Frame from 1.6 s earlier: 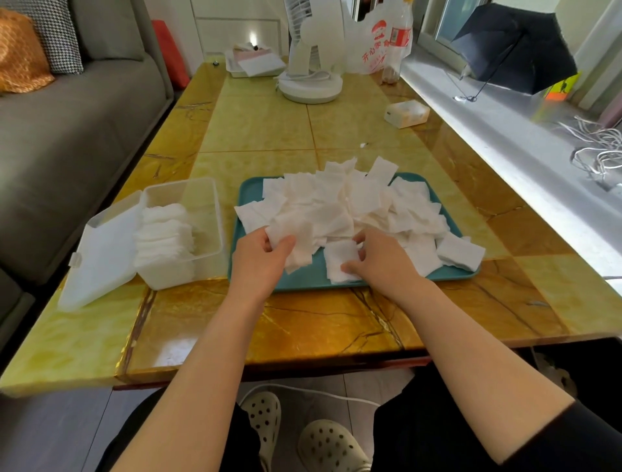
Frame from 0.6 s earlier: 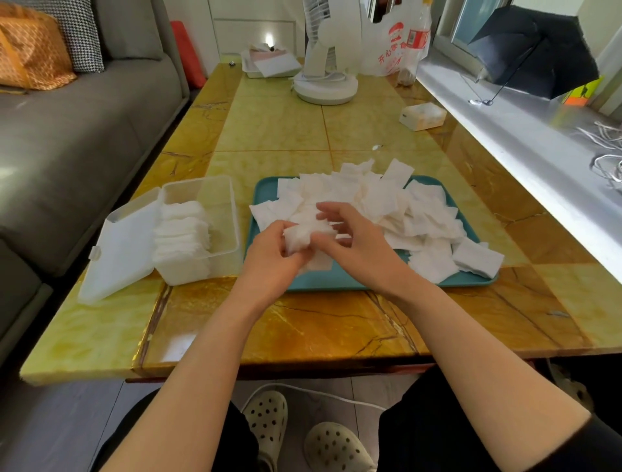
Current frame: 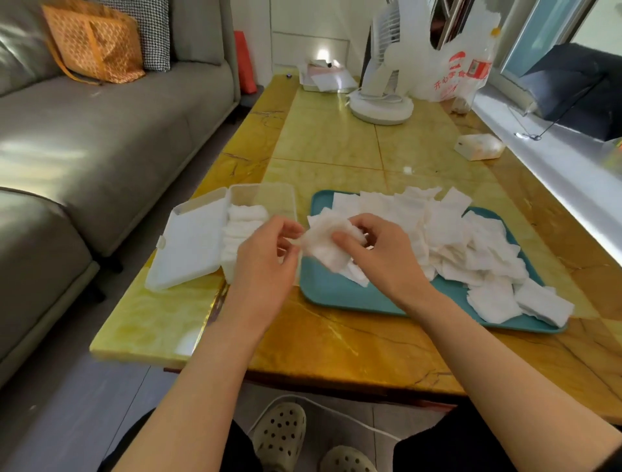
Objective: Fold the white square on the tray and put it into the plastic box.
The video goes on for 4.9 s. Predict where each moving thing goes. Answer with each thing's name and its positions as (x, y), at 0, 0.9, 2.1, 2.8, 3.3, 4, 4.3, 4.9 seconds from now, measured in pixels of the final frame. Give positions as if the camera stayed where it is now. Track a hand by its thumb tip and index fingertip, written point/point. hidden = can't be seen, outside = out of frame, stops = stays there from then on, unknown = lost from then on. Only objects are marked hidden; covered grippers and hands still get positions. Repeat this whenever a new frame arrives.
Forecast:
stack of white cotton squares: (328, 240) (243, 216) (254, 207) stops
stack of white cotton squares: hidden hidden (360, 265) (347, 253) (358, 259) (308, 233) (309, 233) (312, 237)
left hand: (299, 240)/(304, 228) (245, 235)/(232, 216) (355, 264)/(351, 250) (359, 250)/(345, 232) (366, 262)/(360, 258) (308, 229)/(302, 238) (307, 227)/(309, 233) (310, 231)/(310, 235)
right hand: (333, 232)/(335, 234) (243, 209)/(245, 215) (368, 265)/(369, 263) (359, 246)/(358, 259) (371, 230)/(363, 242) (336, 277)/(345, 266) (379, 251)/(380, 235) (356, 250)/(357, 251)

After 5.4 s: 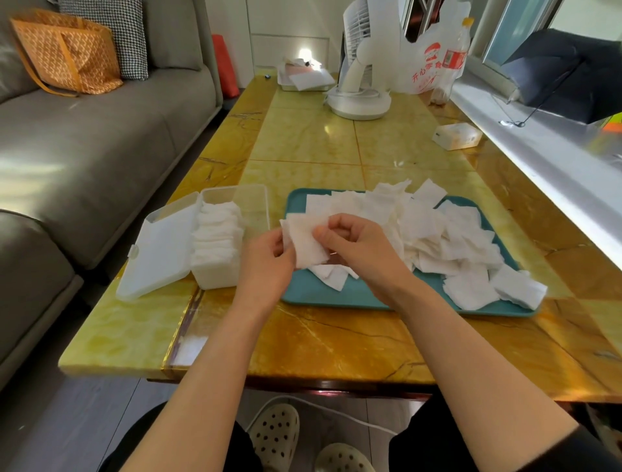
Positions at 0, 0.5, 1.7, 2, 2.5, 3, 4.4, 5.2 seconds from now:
stack of white cotton squares: (301, 239) (305, 242) (307, 248) (312, 251) (290, 237) (281, 238) (303, 246) (317, 245)
left hand: (298, 235)/(311, 228) (308, 226)/(321, 234) (312, 237)/(322, 232) (313, 230)/(332, 238) (294, 234)/(299, 228) (282, 235)/(285, 229) (297, 233)/(296, 259) (320, 239)/(330, 251)
right hand: (314, 229)/(313, 232) (316, 228)/(318, 231) (310, 243)/(311, 236) (314, 237)/(319, 236) (316, 283)/(323, 261) (330, 254)/(333, 258) (306, 240)/(313, 256) (311, 249)/(323, 250)

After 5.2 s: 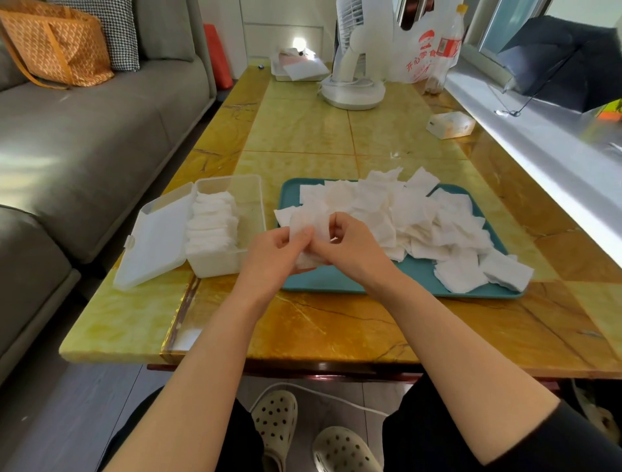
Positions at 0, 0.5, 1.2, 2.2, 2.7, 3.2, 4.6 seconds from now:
stack of white cotton squares: (309, 232) (314, 240) (325, 241) (334, 239) (347, 237) (342, 242) (353, 225)
left hand: (312, 226)/(323, 237) (314, 227)/(311, 235) (323, 229)/(321, 239) (321, 232)/(329, 234) (335, 232)/(350, 235) (341, 242)/(342, 228) (362, 226)/(362, 237)
right hand: (303, 236)/(316, 238) (367, 245)/(372, 212) (375, 237)/(361, 213) (352, 217)/(354, 205) (355, 212)/(359, 198) (390, 220)/(382, 200) (363, 241)/(365, 247)

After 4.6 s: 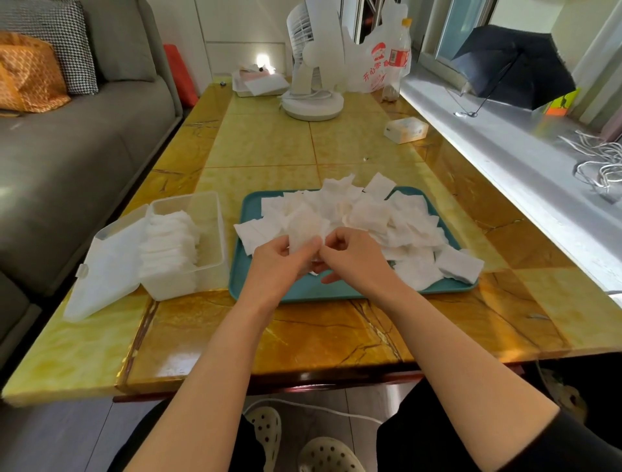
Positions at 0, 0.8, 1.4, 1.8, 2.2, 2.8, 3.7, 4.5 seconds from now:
stack of white cotton squares: (307, 234) (298, 246) (295, 246) (306, 240) (308, 241) (294, 255) (178, 178) (157, 217)
left hand: (314, 234)/(317, 244) (298, 242)/(300, 239) (294, 241)/(299, 240) (302, 237)/(308, 241) (288, 225)/(303, 230) (293, 256)/(297, 243) (147, 250)/(138, 232) (148, 245)/(141, 233)
right hand: (318, 249)/(321, 254) (361, 243)/(362, 244) (353, 243)/(361, 246) (314, 237)/(311, 230) (311, 233)/(318, 243) (291, 245)/(292, 225) (187, 174)/(190, 171) (165, 209)/(170, 220)

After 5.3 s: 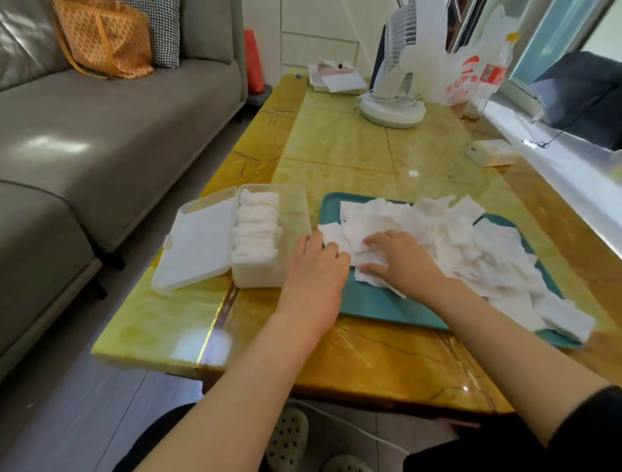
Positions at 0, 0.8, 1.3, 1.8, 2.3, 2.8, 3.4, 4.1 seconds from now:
stack of white cotton squares: hidden (356, 254) (356, 261) (351, 265) (363, 249) (362, 250) (383, 268) (375, 268)
white cotton square: hidden hidden hidden (393, 267) (400, 232) (393, 256) hidden hidden
left hand: (339, 263)/(350, 249) (359, 272)/(357, 265) (354, 271)/(351, 262) (350, 256)/(346, 264) (350, 232)/(349, 244) (353, 237)/(362, 247) (373, 249)/(389, 257) (378, 258)/(385, 260)
right hand: (358, 264)/(364, 239) (380, 263)/(366, 246) (363, 250)/(356, 248) (391, 260)/(386, 254) (417, 220)/(409, 221) (404, 238)/(392, 239) (380, 251)/(392, 237) (386, 249)/(385, 243)

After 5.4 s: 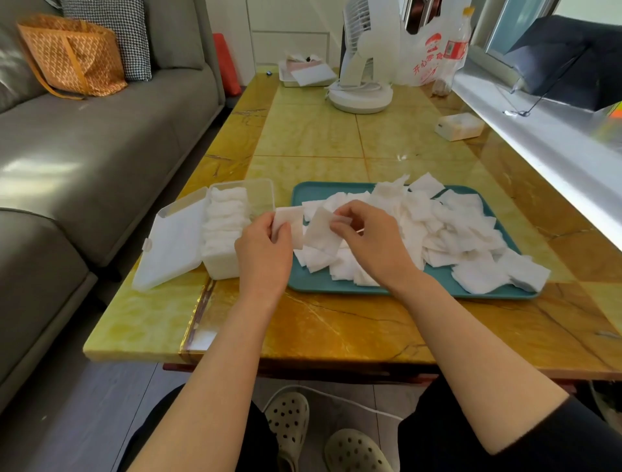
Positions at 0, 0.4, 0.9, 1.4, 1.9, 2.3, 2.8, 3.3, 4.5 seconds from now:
stack of white cotton squares: (289, 226) (323, 238) (323, 240) (292, 227) (287, 227) (285, 223) (310, 226) (287, 223) (284, 223)
white cotton square: hidden hidden hidden (317, 251) (318, 242) (320, 206) hidden hidden hidden
left hand: (280, 221)/(282, 240) (318, 228)/(328, 239) (336, 224)/(344, 244) (279, 222)/(285, 220) (275, 222)/(281, 223) (278, 219)/(282, 219) (293, 212)/(319, 219) (284, 222)/(287, 228) (282, 223)/(284, 229)
right hand: (333, 221)/(332, 223) (326, 229)/(333, 223) (326, 233)/(336, 229) (309, 262)/(310, 234) (330, 244)/(324, 238) (329, 208)/(321, 211) (319, 223)/(322, 227) (311, 266)/(306, 236) (329, 258)/(314, 238)

